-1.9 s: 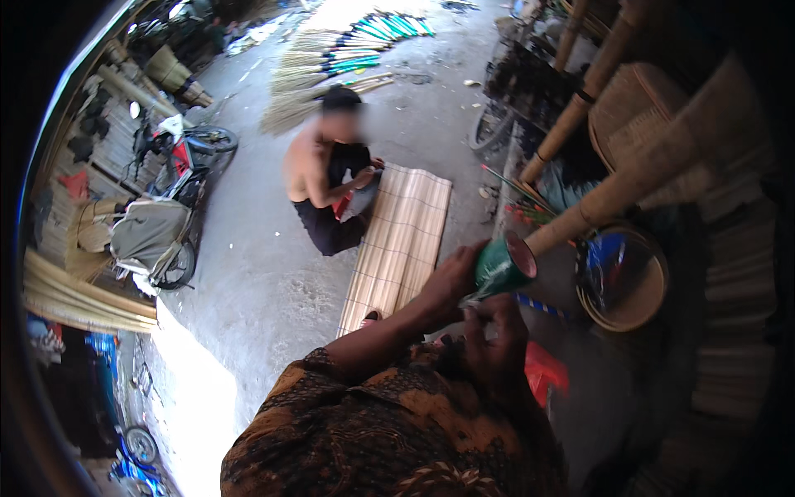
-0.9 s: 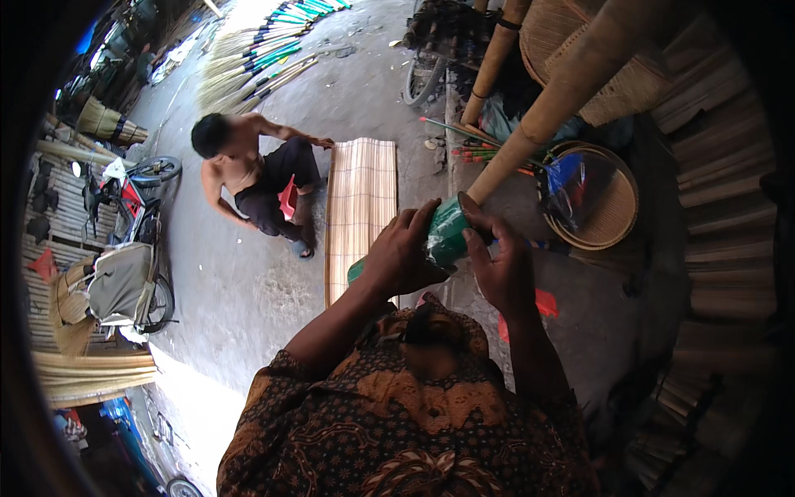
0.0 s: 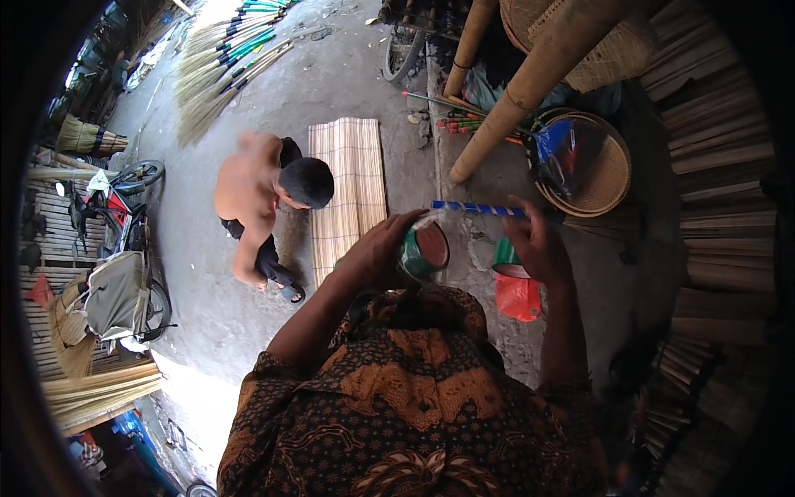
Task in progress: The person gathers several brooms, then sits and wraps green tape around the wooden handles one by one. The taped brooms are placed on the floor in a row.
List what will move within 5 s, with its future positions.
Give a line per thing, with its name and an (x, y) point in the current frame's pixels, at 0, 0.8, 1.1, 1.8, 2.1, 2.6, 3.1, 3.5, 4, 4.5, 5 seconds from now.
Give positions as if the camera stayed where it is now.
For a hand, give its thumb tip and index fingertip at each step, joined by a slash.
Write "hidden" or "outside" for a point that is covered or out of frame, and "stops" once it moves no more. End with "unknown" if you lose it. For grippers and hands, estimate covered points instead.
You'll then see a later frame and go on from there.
plastic-wrapped stack of green tape rolls: (425, 248) (500, 235) (522, 244) (522, 227) (527, 198) hidden hidden hidden hidden hidden hidden
green tape roll: (508, 253) (500, 264) (499, 265) (504, 239) (464, 178) (419, 107) (361, 64) (349, 26) (312, 5) (257, 18) (207, 20)
left hand: (418, 282)/(425, 211) (378, 274)/(370, 246) (357, 294)/(342, 277) (406, 245)/(404, 248) (436, 182)/(450, 195) (414, 127)/(413, 119) (362, 79)/(364, 73) (355, 37)/(356, 34) (308, 9)/(313, 7) (259, 21)/(262, 21) (213, 20)/(212, 20)
right hand: (501, 220)/(505, 208) (490, 248)/(495, 247) (507, 246)/(513, 246) (508, 227)/(516, 219) (481, 188)/(486, 165) (433, 114)/(427, 107) (377, 73)/(376, 53) (355, 30)/(352, 14) (322, 11)/outside (262, 19)/(256, 9) (215, 15)/(208, 13)

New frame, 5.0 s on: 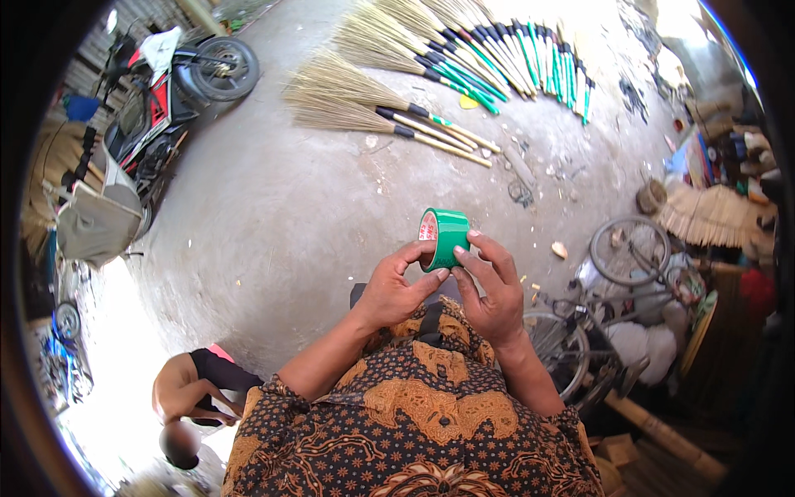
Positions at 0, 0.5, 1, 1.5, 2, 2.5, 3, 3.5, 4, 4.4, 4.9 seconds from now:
green tape roll: (443, 239) (443, 147) (452, 137) (481, 99) (476, 42) (462, 26) (457, 30) (421, 19) (429, 8) (467, 10) (473, 126)
left hand: (443, 276)/(447, 250) (454, 181)/(451, 155) (464, 160)/(456, 144) (488, 128)/(480, 107) (482, 63)/(478, 48) (472, 40)/(465, 31) (461, 37)/(454, 35) (404, 23)/(399, 14) (411, 19)/(404, 13) (451, 18)/(442, 11) (424, 163)/(422, 167)
right hand: (458, 274)/(461, 248) (457, 171)/(457, 148) (465, 144)/(464, 131) (491, 112)/(496, 98) (482, 53)/(487, 40) (473, 33)/(473, 23) (465, 33)/(461, 34) (430, 32)/(426, 24) (436, 24)/(432, 15) (471, 25)/(469, 16) (476, 133)/(476, 133)

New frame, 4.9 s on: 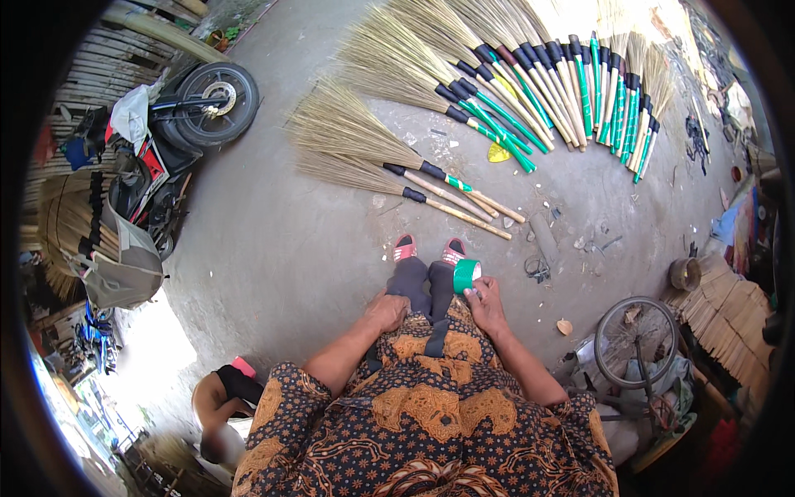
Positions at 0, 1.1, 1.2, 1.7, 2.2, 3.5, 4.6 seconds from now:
green tape roll: (467, 276) (480, 232) (484, 223) (512, 229) (505, 248) (505, 263) (508, 254)
straw broom with partly green-taped handle: (443, 175) (442, 179) (443, 171) (454, 210) (488, 231) stops
left hand: (404, 314)/(404, 311) (427, 179)/(433, 166) (426, 172)/(432, 160) (441, 222)/(445, 199) (493, 240)/(497, 235) (479, 234)/(475, 229) (491, 234)/(488, 225)
right hand: (466, 290)/(469, 284) (476, 243)/(476, 237) (479, 235)/(480, 229) (514, 241)/(517, 233) (501, 256)/(508, 250) (501, 257)/(506, 264) (502, 248)/(509, 250)

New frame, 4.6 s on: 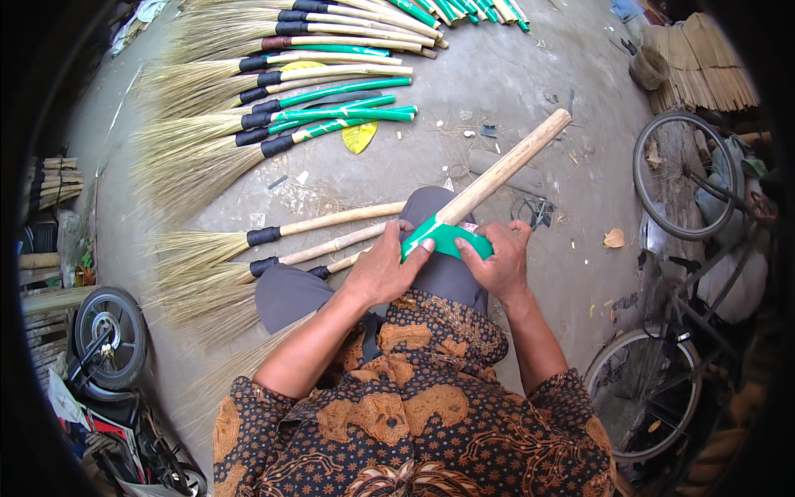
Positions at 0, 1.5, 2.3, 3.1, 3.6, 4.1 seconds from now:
green tape roll: (478, 245) (467, 229) (474, 226) (467, 232) (461, 235) (470, 237)
straw broom with partly green-taped handle: (412, 245) (396, 262) (374, 275) (376, 282) (410, 237) (405, 229)
left hand: (421, 242)/(410, 232) (416, 264)/(398, 259) (409, 225)/(413, 232) (424, 230)/(422, 240) (418, 216)/(406, 217) (424, 214)/(413, 221)
right hand: (459, 245)/(475, 237) (444, 224)/(470, 226) (451, 221)/(472, 224) (445, 225)/(464, 229) (446, 225)/(462, 229) (454, 229)/(468, 231)

